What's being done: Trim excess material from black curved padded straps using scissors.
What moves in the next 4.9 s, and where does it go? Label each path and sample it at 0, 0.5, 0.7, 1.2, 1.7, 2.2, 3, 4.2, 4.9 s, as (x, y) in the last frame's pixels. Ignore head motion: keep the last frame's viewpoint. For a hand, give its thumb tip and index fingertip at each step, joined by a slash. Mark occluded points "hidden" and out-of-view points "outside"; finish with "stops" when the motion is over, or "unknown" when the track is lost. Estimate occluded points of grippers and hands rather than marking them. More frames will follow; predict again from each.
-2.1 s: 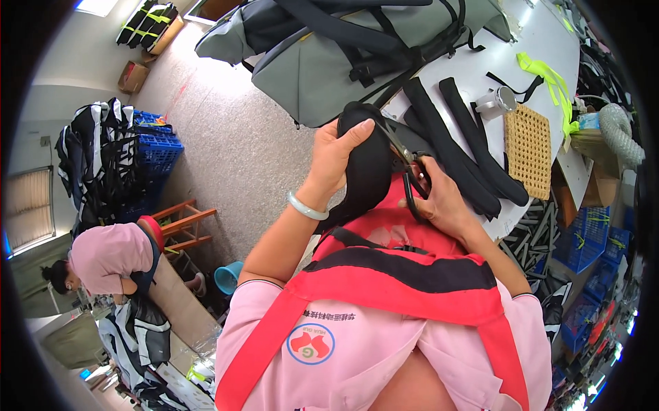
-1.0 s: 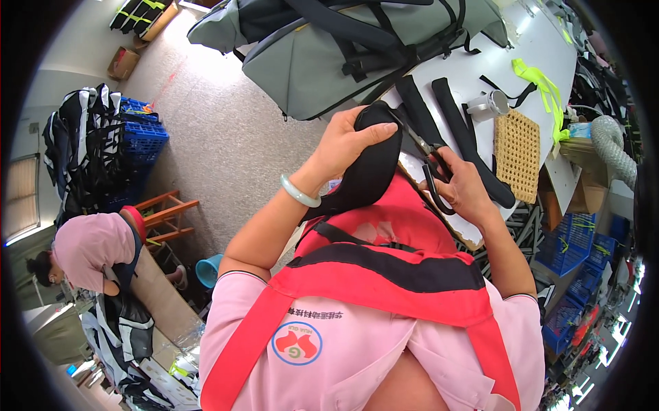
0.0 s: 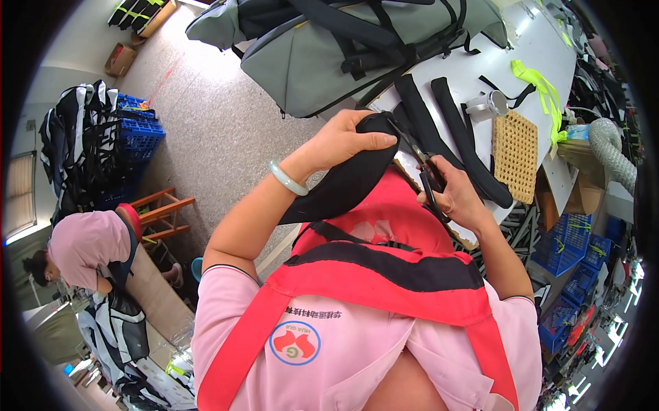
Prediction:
black-handled scissors: (423, 161) (422, 170) (424, 172) (430, 178) (435, 178) (440, 175) (442, 171) (411, 142) (395, 141)
black curved padded strap: (352, 180) (345, 185) (344, 190) (338, 199) (337, 197) (339, 199) (337, 203) (348, 170) (249, 132)
left hand: (392, 139)/(390, 137) (387, 149)/(387, 144) (388, 159)/(389, 152) (392, 174)/(395, 167) (396, 181)/(401, 174) (403, 191)/(412, 182) (403, 197)/(412, 187) (363, 176)/(366, 176) (335, 139)/(329, 118)
right hand: (415, 196)/(427, 173) (416, 200)/(420, 184) (419, 208)/(425, 189) (426, 212)/(437, 193) (432, 212)/(444, 189) (442, 212)/(455, 183) (455, 198)/(460, 170) (391, 166)/(396, 159) (387, 180)/(395, 156)

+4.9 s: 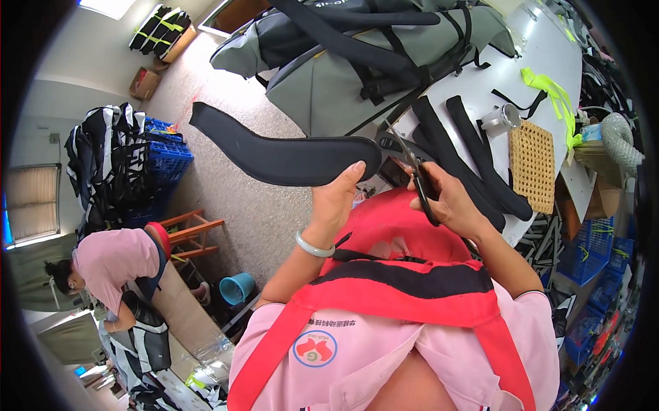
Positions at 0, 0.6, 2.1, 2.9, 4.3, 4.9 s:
black-handled scissors: (414, 164) (411, 183) (409, 198) (408, 195) (400, 189) (398, 190)
black curved padded strap: (280, 161) (292, 150) (309, 142) (319, 141) (321, 134) (326, 134)
left hand: (359, 166)/(352, 146) (364, 174)/(358, 153) (354, 180)/(349, 160) (362, 185)/(358, 160) (357, 177)/(358, 161) (364, 181)/(361, 160)
right hand: (408, 202)/(415, 179) (406, 225)/(418, 194) (410, 244)/(420, 201) (409, 241)/(420, 199) (401, 222)/(410, 198) (402, 211)/(408, 195)

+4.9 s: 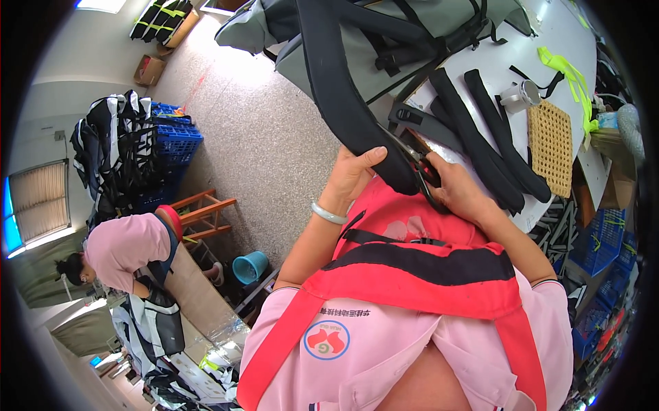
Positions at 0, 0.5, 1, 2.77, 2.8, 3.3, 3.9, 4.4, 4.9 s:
black-handled scissors: (417, 162) (419, 151) (419, 148) (491, 155) (492, 157) (449, 139) (439, 126) stops
black curved padded strap: (340, 103) (356, 99) (355, 95) (368, 1) stops
black curved padded strap: (473, 138) (473, 138) (473, 138) (473, 138) (473, 138) (401, 188) (372, 77) (361, 86) (342, 81)
left hand: (382, 151)/(378, 130) (375, 129)/(376, 117) (381, 130)/(381, 116) (421, 152)/(425, 150) (420, 149)/(424, 147) (434, 168)/(439, 165) (385, 110)/(388, 95) (392, 125)/(390, 110) (398, 138)/(396, 122)
right hand: (422, 185)/(428, 168) (423, 178)/(430, 157) (419, 174)/(429, 156) (486, 176)/(499, 165) (488, 179)/(500, 168) (465, 158)/(467, 140) (420, 154)/(433, 148) (416, 151)/(428, 143) (423, 153)/(429, 137)

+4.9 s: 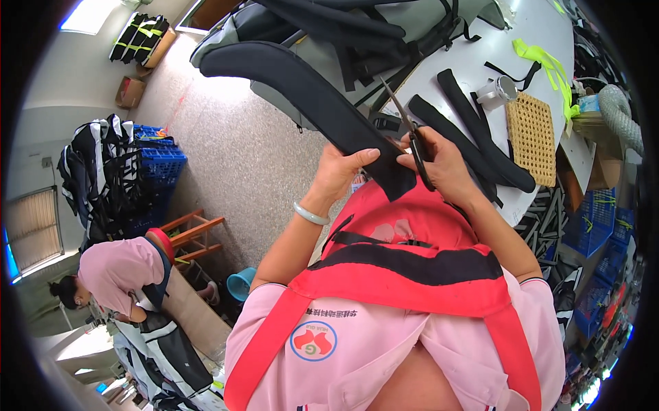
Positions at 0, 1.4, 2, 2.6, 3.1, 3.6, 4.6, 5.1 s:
black-handled scissors: (414, 136) (423, 176) (425, 176) (420, 171) (415, 168) (414, 169) (407, 167) (408, 158)
left hand: (375, 151)/(373, 134) (366, 150)/(362, 128) (366, 145)/(363, 126) (378, 155)/(376, 133) (382, 162)/(382, 138) (378, 164)/(378, 140) (365, 148)/(367, 132) (374, 153)/(374, 135)
right hand: (402, 163)/(407, 146) (421, 216)/(428, 185) (426, 207)/(429, 192) (414, 208)/(425, 182) (409, 204)/(423, 181) (411, 212)/(422, 174) (404, 207)/(416, 174) (406, 197)/(418, 172)

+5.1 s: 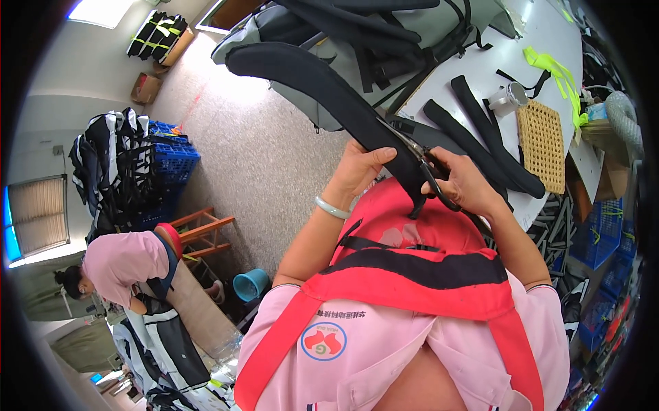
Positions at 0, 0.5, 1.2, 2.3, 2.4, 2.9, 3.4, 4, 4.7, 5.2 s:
black-handled scissors: (421, 157) (415, 154) (412, 154) (407, 149) (408, 148) (409, 144) (405, 136) (398, 132) stops
black curved padded strap: (338, 96) (337, 88) (334, 93) (327, 101) (328, 104) (330, 104) (325, 100) (317, 101) (323, 105) (324, 100)
left hand: (389, 151)/(389, 133) (373, 130)/(374, 115) (366, 125)/(364, 111) (361, 129)/(357, 112) (362, 130)/(358, 113) (372, 136)/(367, 118) (361, 120)/(352, 101) (352, 120)/(342, 97) (363, 124)/(353, 104) (348, 116)/(342, 98)
right hand: (419, 194)/(431, 171) (408, 186)/(422, 162) (404, 182)/(416, 163) (400, 178)/(416, 152) (402, 177)/(416, 152) (402, 172)/(416, 149) (398, 169)/(414, 139) (393, 170)/(409, 138) (399, 170)/(415, 140) (395, 170)/(408, 140)

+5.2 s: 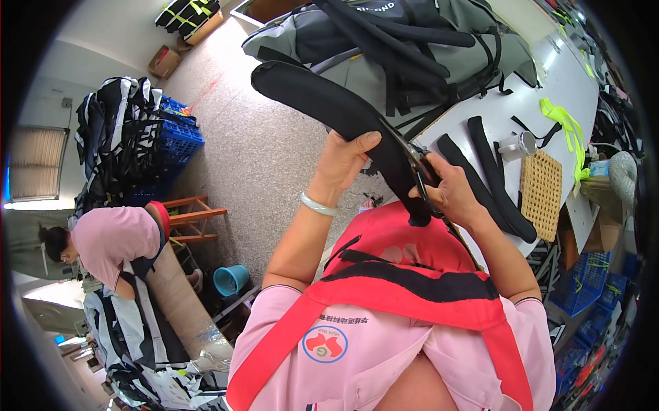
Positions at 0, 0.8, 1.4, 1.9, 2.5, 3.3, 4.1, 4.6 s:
black-handled scissors: (415, 161) (415, 159) (420, 159) (411, 160) (413, 160) (444, 141) (427, 178) (408, 180)
black curved padded strap: (355, 116) (360, 117) (370, 118) (364, 121) (376, 134) (384, 201) (377, 183) (380, 180)
left hand: (375, 137)/(372, 118) (376, 137)/(375, 116) (389, 142)/(387, 125) (375, 133)/(371, 115) (383, 146)/(382, 128) (397, 193)/(392, 178) (370, 142)/(379, 143) (368, 136)/(375, 134)
right hand: (407, 196)/(423, 169) (406, 194)/(421, 167) (410, 191)/(422, 169) (401, 192)/(416, 171) (399, 191)/(415, 172) (417, 149)/(428, 149) (414, 215)/(432, 186) (396, 215)/(411, 187)

